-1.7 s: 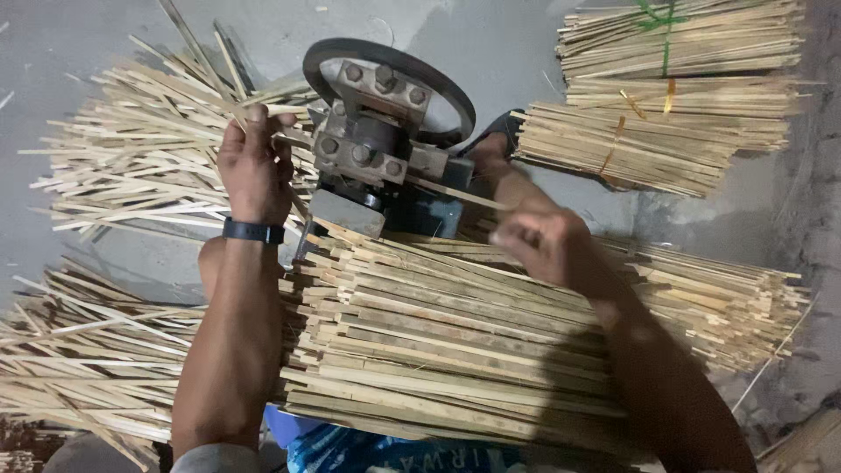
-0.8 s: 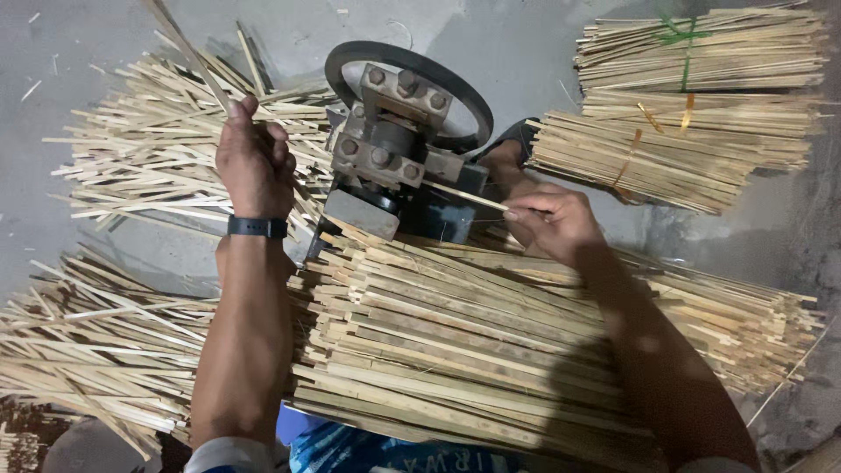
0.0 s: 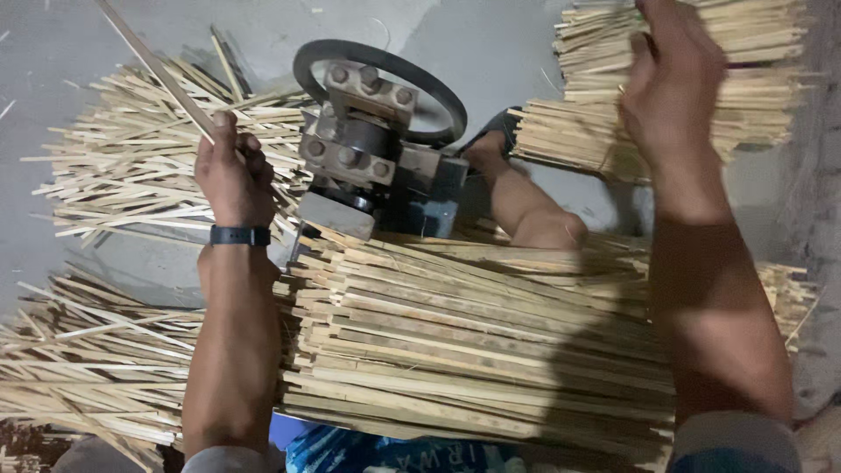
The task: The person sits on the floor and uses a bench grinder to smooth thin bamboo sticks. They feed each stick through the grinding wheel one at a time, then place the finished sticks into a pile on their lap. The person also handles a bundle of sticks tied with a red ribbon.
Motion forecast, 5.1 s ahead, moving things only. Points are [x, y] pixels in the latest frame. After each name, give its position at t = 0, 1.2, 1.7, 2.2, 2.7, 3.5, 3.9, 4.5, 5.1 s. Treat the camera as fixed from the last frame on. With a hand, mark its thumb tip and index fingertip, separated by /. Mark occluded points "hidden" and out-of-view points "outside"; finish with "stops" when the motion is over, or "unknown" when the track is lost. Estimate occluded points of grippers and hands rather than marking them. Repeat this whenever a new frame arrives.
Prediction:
bunch of thin bamboo strips: [187, 105] [188, 108] [198, 102] [154, 116] [194, 101] [167, 108] [189, 106] [166, 107] [195, 106]
bamboo strip: hidden [508, 208] [174, 92] hidden hidden hidden hidden hidden hidden
bamboo strip: hidden hidden hidden [551, 204] [290, 139] hidden hidden hidden hidden
bamboo strip: hidden hidden hidden hidden hidden [534, 213] [426, 186] [157, 111] hidden
bamboo strip: hidden hidden hidden hidden hidden hidden hidden [530, 236] [407, 179]
left hand: [221, 115]/[233, 132] [232, 119]/[242, 128] [224, 112]/[245, 117] [177, 124]/[207, 122] [233, 108]/[249, 114] [185, 114]/[221, 117] [230, 108]/[240, 117] [188, 112]/[217, 112] [236, 108]/[251, 121]
right hand: [636, 58]/[629, 42] [550, 226]/[546, 218] [543, 255]/[540, 249] [641, 218]/[628, 220] [527, 260]/[529, 253] [610, 226]/[611, 222] [547, 241]/[545, 234] [570, 237]/[572, 236] [513, 247]/[513, 240]

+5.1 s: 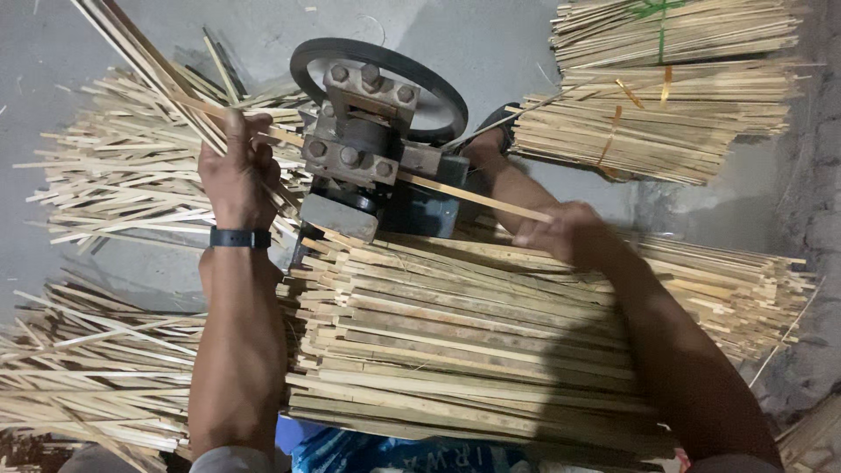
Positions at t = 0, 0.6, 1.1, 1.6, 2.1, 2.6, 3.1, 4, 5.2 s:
bunch of thin bamboo strips: [191, 108] [149, 120] [168, 113] [188, 105] [157, 113] [183, 111] [189, 102] [174, 145] [153, 112]
bamboo strip: hidden [564, 237] [548, 211] [301, 143] [131, 101] hidden hidden hidden hidden
bamboo strip: hidden hidden hidden hidden [548, 234] [539, 216] [450, 196] hidden hidden
left hand: [232, 109]/[248, 122] [166, 116]/[198, 118] [202, 110]/[224, 120] [230, 109]/[240, 118] [183, 115]/[207, 113] [221, 109]/[233, 117] [229, 104]/[237, 116] [155, 114]/[178, 113] [211, 117]/[215, 144]
right hand: [515, 243]/[514, 236] [597, 241]/[590, 231] [607, 228]/[600, 223] [526, 255]/[523, 243] [616, 238]/[613, 229] [618, 234]/[619, 228] [543, 233]/[544, 222] [559, 235]/[555, 257] [627, 212]/[624, 207]

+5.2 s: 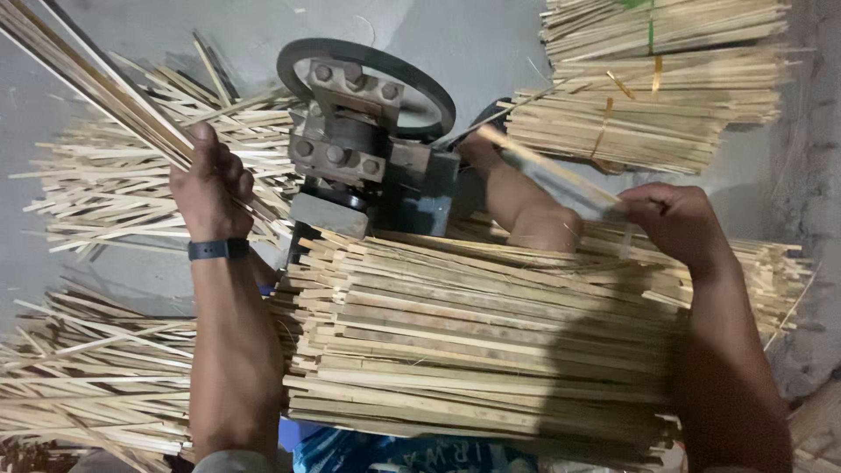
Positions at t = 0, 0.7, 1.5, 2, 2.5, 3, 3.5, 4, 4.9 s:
bunch of thin bamboo strips: [145, 118] [172, 131] [57, 89] outside [3, 461] hidden hidden hidden hidden
bunch of thin bamboo strips: hidden hidden hidden hidden hidden hidden hidden [158, 116] [207, 121]
bamboo strip: [578, 184] [483, 196] hidden hidden hidden hidden hidden hidden hidden
bamboo strip: hidden hidden hidden hidden hidden [535, 192] [398, 174] hidden hidden
bamboo strip: hidden hidden hidden hidden hidden hidden hidden [512, 192] [207, 117]
left hand: [203, 122]/[207, 148] [217, 128]/[216, 142] [111, 69]/[122, 85] outside [83, 404]/outside [168, 202]/[125, 191] [237, 108]/[247, 121] [185, 110]/[202, 113] [215, 110]/[232, 110]
right hand: [620, 203]/[617, 198] [540, 216]/[532, 212] [493, 215]/[485, 208] [490, 238]/[484, 230] [533, 254]/[528, 246] [575, 203]/[571, 200] [493, 246]/[494, 234] [539, 225]/[539, 222] [506, 269]/[503, 262]

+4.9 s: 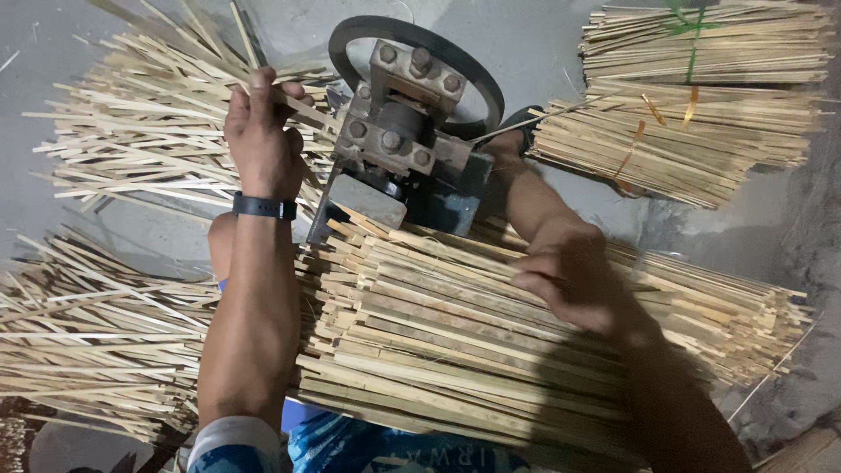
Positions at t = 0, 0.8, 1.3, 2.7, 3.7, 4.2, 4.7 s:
bunch of thin bamboo strips: [243, 85] [250, 84] [244, 79] [239, 83] [239, 80] [230, 87] [226, 84]
bamboo strip: hidden [450, 178] [257, 89] hidden hidden hidden hidden
bamboo strip: hidden hidden hidden hidden [442, 176] [223, 78] hidden
bamboo strip: hidden hidden hidden hidden hidden [525, 243] [474, 189]
left hand: [253, 76]/[269, 78] [275, 77]/[279, 89] [249, 76]/[268, 80] [260, 77]/[277, 81] [260, 76]/[271, 86] [230, 77]/[254, 75] [244, 75]/[261, 86]
right hand: [521, 278]/[519, 270] [500, 222]/[502, 198] [522, 266]/[525, 261] [521, 270]/[526, 266] [513, 249]/[519, 228] [560, 264]/[566, 268] [512, 210]/[507, 207]

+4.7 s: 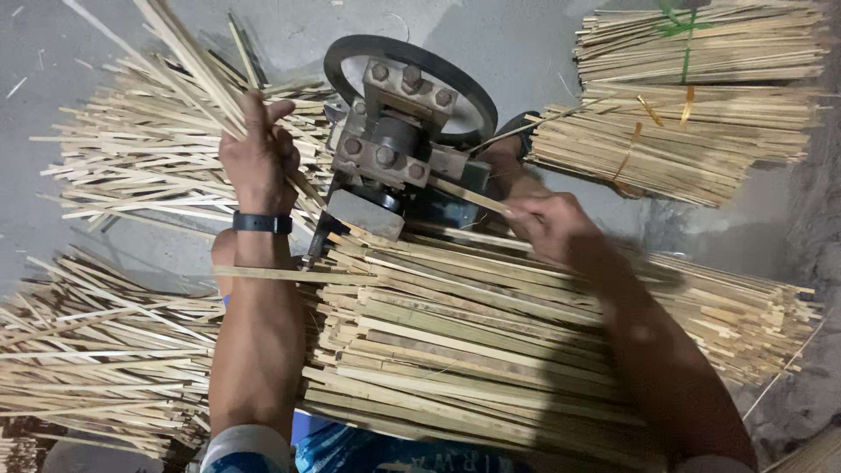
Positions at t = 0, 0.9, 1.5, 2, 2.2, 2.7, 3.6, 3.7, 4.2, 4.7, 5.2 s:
bunch of thin bamboo strips: [226, 105] [192, 109] [233, 106] [189, 106] [220, 103] [228, 105] [191, 115] [203, 115] [221, 111] [224, 108] [205, 112]
bamboo strip: hidden [523, 209] [207, 83] hidden hidden hidden hidden hidden hidden hidden hidden
bamboo strip: hidden hidden hidden [522, 215] [475, 201] hidden hidden hidden hidden hidden hidden
bamboo strip: hidden hidden hidden hidden hidden [525, 227] [540, 203] [538, 208] [438, 183] [196, 93] hidden
left hand: [244, 95]/[260, 105] [205, 101]/[232, 102] [256, 95]/[267, 107] [210, 101]/[233, 108] [240, 97]/[251, 109] [275, 107]/[263, 112] [218, 104]/[229, 119] [232, 108]/[237, 120] [263, 110]/[266, 114] [246, 98]/[265, 105] [223, 99]/[241, 114]
right hand: [511, 217]/[506, 214] [552, 227]/[550, 215] [541, 268]/[540, 271] [560, 223]/[552, 222] [522, 221]/[513, 219] [532, 243]/[542, 216] [563, 219]/[565, 216] [560, 222]/[561, 218] [513, 229]/[511, 228] [543, 270]/[541, 265] [553, 287]/[556, 273]

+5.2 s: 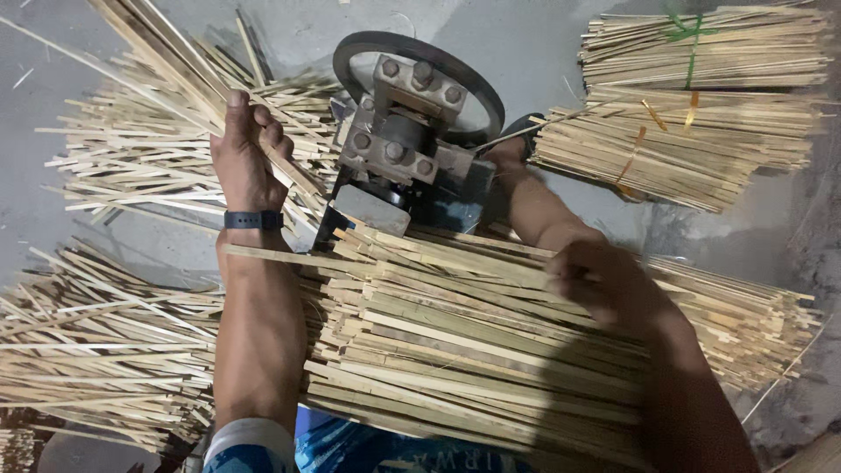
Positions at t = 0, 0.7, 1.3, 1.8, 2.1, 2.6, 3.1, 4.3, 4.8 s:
bunch of thin bamboo strips: [213, 105] [222, 105] [241, 98] [197, 108] [228, 105] [249, 100] [196, 98] [207, 98] [228, 100]
bamboo strip: hidden [561, 222] [334, 133] hidden hidden hidden hidden hidden hidden
bamboo strip: hidden hidden hidden [545, 222] [547, 214] [280, 104] hidden hidden hidden
left hand: [231, 93]/[248, 108] [255, 95]/[263, 102] [278, 94]/[285, 99] [221, 92]/[239, 106] [259, 96]/[264, 100] [279, 96]/[287, 94] [226, 91]/[248, 103] [231, 95]/[249, 101] [264, 96]/[266, 95]
right hand: [555, 287]/[558, 274] [611, 247]/[608, 236] [546, 254]/[545, 247] [597, 244]/[595, 232] [596, 239]/[596, 226] [535, 284]/[536, 275] [550, 230]/[550, 221] [505, 224]/[502, 208] [563, 264]/[562, 255]

